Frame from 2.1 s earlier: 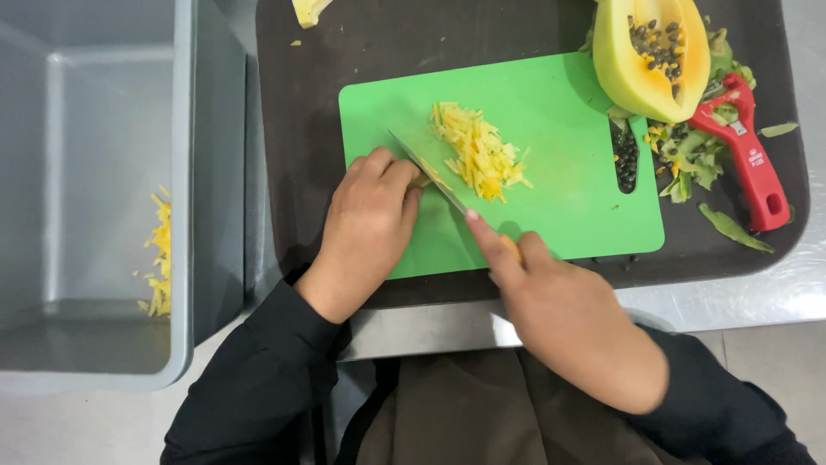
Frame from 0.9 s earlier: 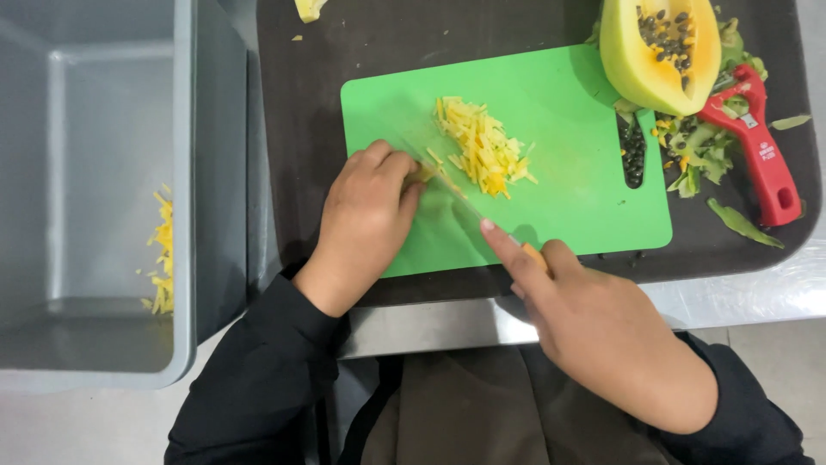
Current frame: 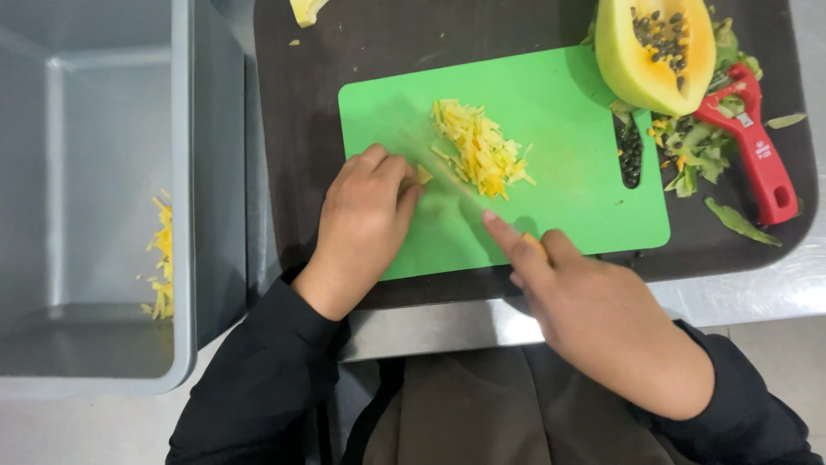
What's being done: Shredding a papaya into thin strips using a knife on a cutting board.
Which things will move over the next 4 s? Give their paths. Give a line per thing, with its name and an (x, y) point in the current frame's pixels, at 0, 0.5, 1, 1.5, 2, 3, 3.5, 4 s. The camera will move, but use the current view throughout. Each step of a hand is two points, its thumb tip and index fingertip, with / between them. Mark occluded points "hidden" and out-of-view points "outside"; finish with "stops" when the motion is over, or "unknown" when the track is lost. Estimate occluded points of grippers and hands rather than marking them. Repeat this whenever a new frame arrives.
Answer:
wooden-handled kitchen knife: (476, 204) (431, 186) (458, 212) (481, 206) (436, 194) (445, 206) (471, 197) (450, 204)
left hand: (414, 188)/(404, 195) (406, 188)/(401, 194) (408, 186)/(401, 195) (413, 187)/(399, 197) (407, 188)/(400, 188) (398, 195)/(400, 203) (388, 188)/(392, 205) (370, 188)/(392, 198)
right hand: (527, 287)/(494, 217) (510, 255)/(445, 199) (539, 284)/(475, 227) (534, 291)/(500, 220) (516, 260)/(452, 207) (522, 275)/(464, 221) (519, 271)/(490, 212) (499, 277)/(468, 216)

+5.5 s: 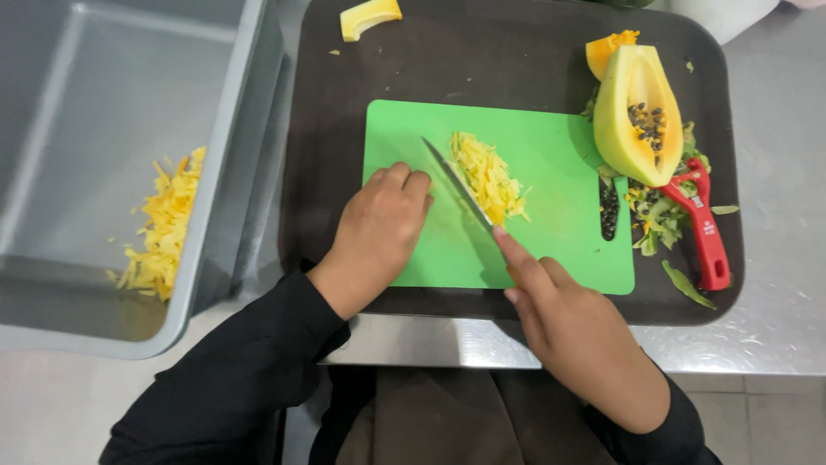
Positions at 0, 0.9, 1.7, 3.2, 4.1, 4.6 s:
wooden-handled kitchen knife: (489, 222) (484, 241) (469, 229) (463, 230) (473, 239) (456, 225)
right hand: (514, 297)/(499, 232) (518, 315)/(499, 257) (499, 298)/(479, 239) (490, 298)/(474, 238) (503, 312)/(486, 251) (484, 294)/(470, 235)

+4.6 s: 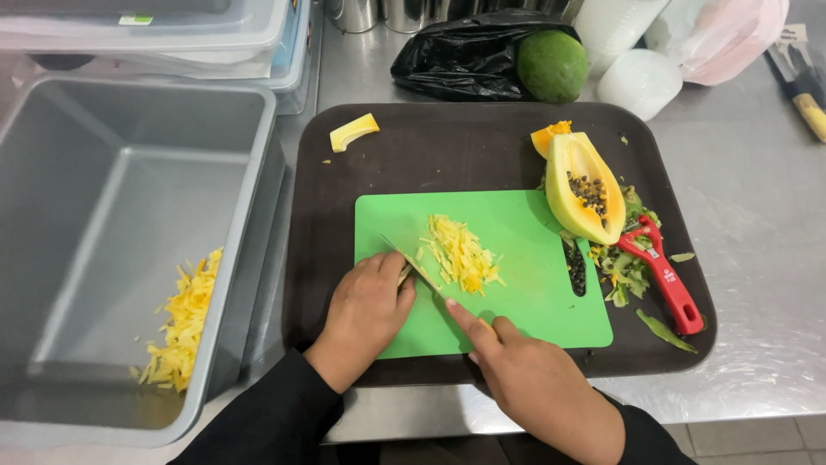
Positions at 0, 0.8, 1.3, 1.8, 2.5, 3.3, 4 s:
wooden-handled kitchen knife: (440, 294) (466, 311) (448, 296) (451, 302) (468, 312) (467, 304) (441, 295)
right hand: (473, 358)/(454, 302) (505, 380)/(479, 319) (487, 362)/(461, 306) (487, 371)/(462, 312) (510, 379)/(480, 320) (504, 373)/(478, 312) (478, 360)/(453, 304)

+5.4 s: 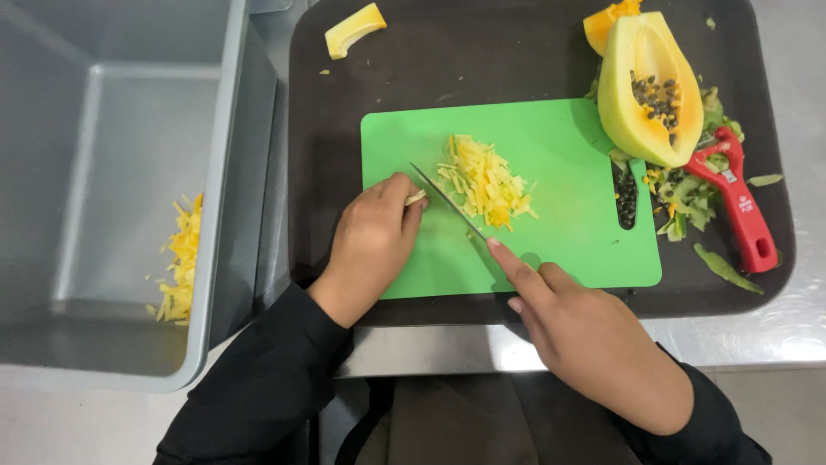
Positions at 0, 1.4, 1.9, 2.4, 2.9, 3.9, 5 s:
wooden-handled kitchen knife: (483, 235) (576, 211) (563, 224) (568, 218) (483, 219) (453, 212) (454, 223)
stack of thin papaya slices: (414, 198) (418, 181) (421, 181) (424, 181) (419, 183) (408, 193) (405, 190)
left hand: (417, 202)/(405, 213) (412, 192)/(407, 186) (409, 193)/(403, 196) (412, 190)/(406, 196) (414, 190)/(403, 198) (406, 203)/(402, 200) (402, 196)/(395, 200)
right hand: (516, 309)/(493, 242) (600, 286)/(596, 203) (598, 285)/(592, 203) (589, 280)/(592, 202) (508, 285)/(493, 216) (517, 272)/(460, 225) (509, 274)/(463, 233)

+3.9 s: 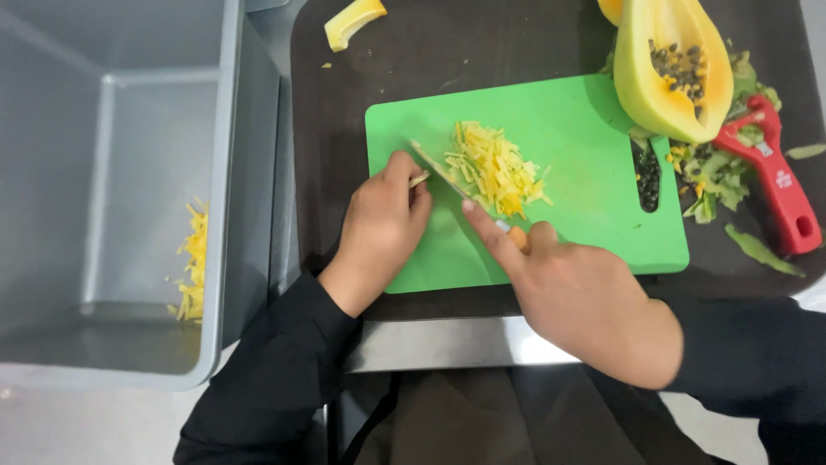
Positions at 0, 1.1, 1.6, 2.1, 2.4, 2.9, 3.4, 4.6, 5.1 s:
wooden-handled kitchen knife: (465, 196) (466, 208) (481, 204) (481, 207) (478, 205) (486, 205) (478, 216) (472, 208) (456, 207)
left hand: (417, 190)/(412, 187) (412, 184)/(405, 188) (420, 177)/(410, 175) (415, 190)/(410, 180) (403, 187)/(402, 198) (413, 177)/(398, 193) (417, 180)/(404, 186) (411, 189)/(399, 195) (410, 187)/(399, 197)
right hand: (534, 256)/(472, 209) (525, 258)/(475, 218) (538, 271)/(494, 215) (533, 275)/(494, 216) (533, 271)/(491, 214) (540, 278)/(499, 207) (546, 272)/(492, 229) (559, 273)/(488, 221) (530, 273)/(469, 221)

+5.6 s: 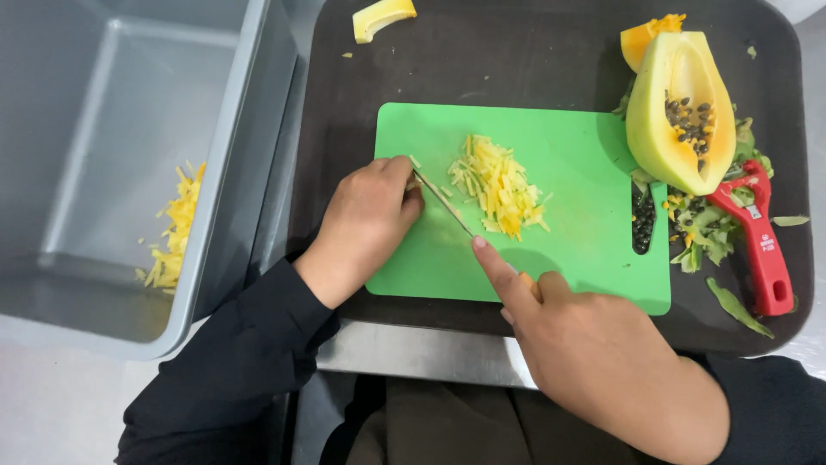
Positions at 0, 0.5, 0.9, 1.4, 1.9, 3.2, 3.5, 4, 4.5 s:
wooden-handled kitchen knife: (470, 231) (454, 219) (477, 221) (496, 221) (490, 224) (504, 215) (504, 225) (492, 235) (489, 241)
stack of thin papaya slices: (413, 183) (413, 186) (397, 186) (406, 183) (417, 180) (393, 192) (425, 186) stops
left hand: (408, 192)/(395, 199) (408, 195)/(401, 202) (398, 191)/(384, 184) (409, 191)/(414, 185) (424, 187)/(415, 178) (419, 176)/(421, 173) (429, 191)/(423, 188) (426, 189)/(413, 196) (426, 188)/(417, 194)
right hand: (544, 312)/(483, 248) (525, 299)/(466, 234) (537, 303)/(492, 235) (544, 309)/(506, 223) (535, 299)/(500, 219) (546, 296)/(513, 214) (550, 309)/(516, 228) (539, 318)/(502, 240) (538, 322)/(504, 251)

